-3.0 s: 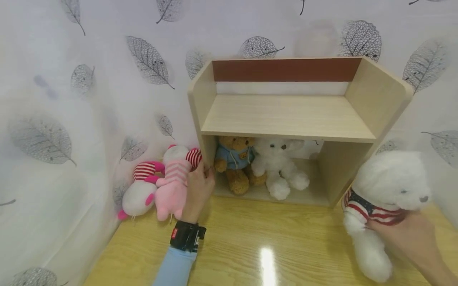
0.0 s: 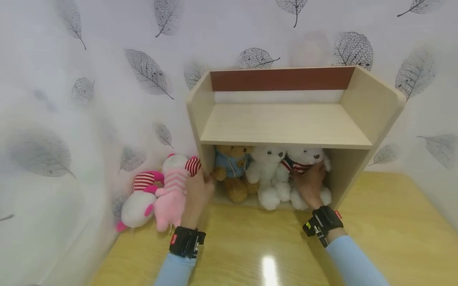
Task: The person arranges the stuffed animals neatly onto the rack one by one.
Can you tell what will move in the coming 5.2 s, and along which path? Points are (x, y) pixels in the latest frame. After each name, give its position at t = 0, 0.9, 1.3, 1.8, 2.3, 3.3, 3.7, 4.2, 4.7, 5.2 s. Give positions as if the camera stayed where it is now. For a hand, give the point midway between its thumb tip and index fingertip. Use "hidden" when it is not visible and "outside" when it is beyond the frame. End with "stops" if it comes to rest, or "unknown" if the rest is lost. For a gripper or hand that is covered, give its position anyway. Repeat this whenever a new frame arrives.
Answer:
pink frog plush: (171, 199) (171, 199) (171, 199) (171, 199) (171, 199) (176, 194) (177, 193) (170, 202) (186, 200) (191, 196)
left hand: (209, 177) (210, 178) (210, 179) (209, 179) (208, 177) (177, 208) (177, 205) (163, 195) (166, 173) (185, 195)
right hand: (306, 162) (297, 182) (296, 178) (300, 187) (320, 192) (353, 169) (351, 173) stops

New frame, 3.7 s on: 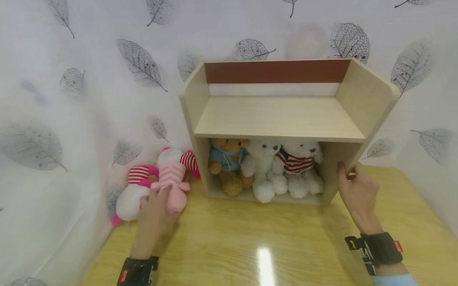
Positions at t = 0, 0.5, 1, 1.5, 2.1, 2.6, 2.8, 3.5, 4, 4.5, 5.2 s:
pink frog plush: (172, 187) (164, 196) (180, 194) (186, 190) (180, 203) (182, 204) (182, 203) (184, 209) (184, 210) (187, 216) (214, 228)
left hand: (172, 199) (157, 189) (160, 167) (180, 189) (175, 195) (177, 200) (176, 205) (179, 214) (180, 213) (183, 223) (203, 234)

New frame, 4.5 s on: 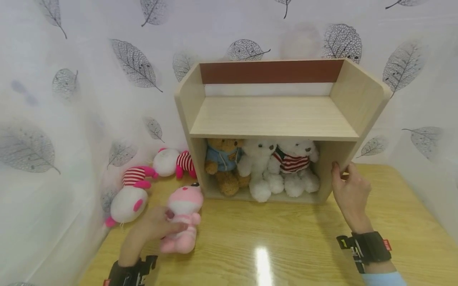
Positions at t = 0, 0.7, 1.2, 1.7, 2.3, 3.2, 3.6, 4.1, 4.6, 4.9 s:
pink frog plush: (184, 217) (211, 228) (235, 214) (256, 214) (285, 197) (318, 138) (329, 99) (336, 73) (337, 68) (334, 68)
left hand: (179, 224) (199, 235) (225, 223) (245, 223) (269, 211) (296, 163) (307, 127) (317, 97) (326, 92) (324, 95)

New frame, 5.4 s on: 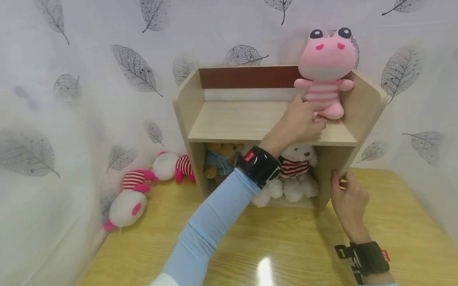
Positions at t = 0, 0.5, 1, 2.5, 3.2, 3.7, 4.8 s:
left hand: (319, 119) (345, 120) (344, 117) (275, 223) (215, 210) (158, 198) (125, 201)

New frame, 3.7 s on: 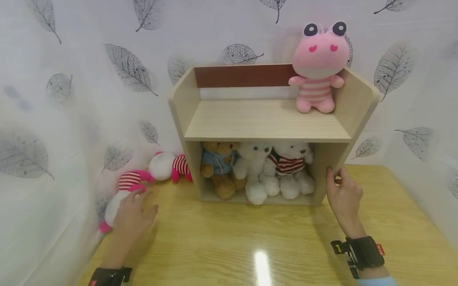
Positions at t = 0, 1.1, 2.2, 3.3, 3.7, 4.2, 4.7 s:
pink and white panda plush with yellow glasses: (123, 195) (127, 194) (154, 212) (159, 213) stops
left hand: (154, 199) (121, 202) (153, 180) (154, 214) (155, 220) (159, 224) (157, 220)

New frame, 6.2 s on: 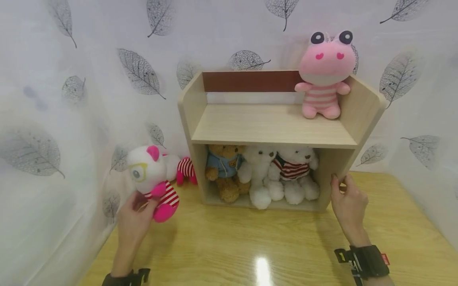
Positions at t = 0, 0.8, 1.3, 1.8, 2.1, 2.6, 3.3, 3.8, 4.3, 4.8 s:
pink and white panda plush with yellow glasses: (152, 180) (189, 173) (226, 159) (248, 148) (256, 128) (259, 106) (266, 87) (273, 86) (278, 68) (269, 78)
left hand: (154, 194) (187, 190) (219, 177) (236, 165) (245, 150) (250, 128) (254, 103) (264, 99) (270, 82) (266, 91)

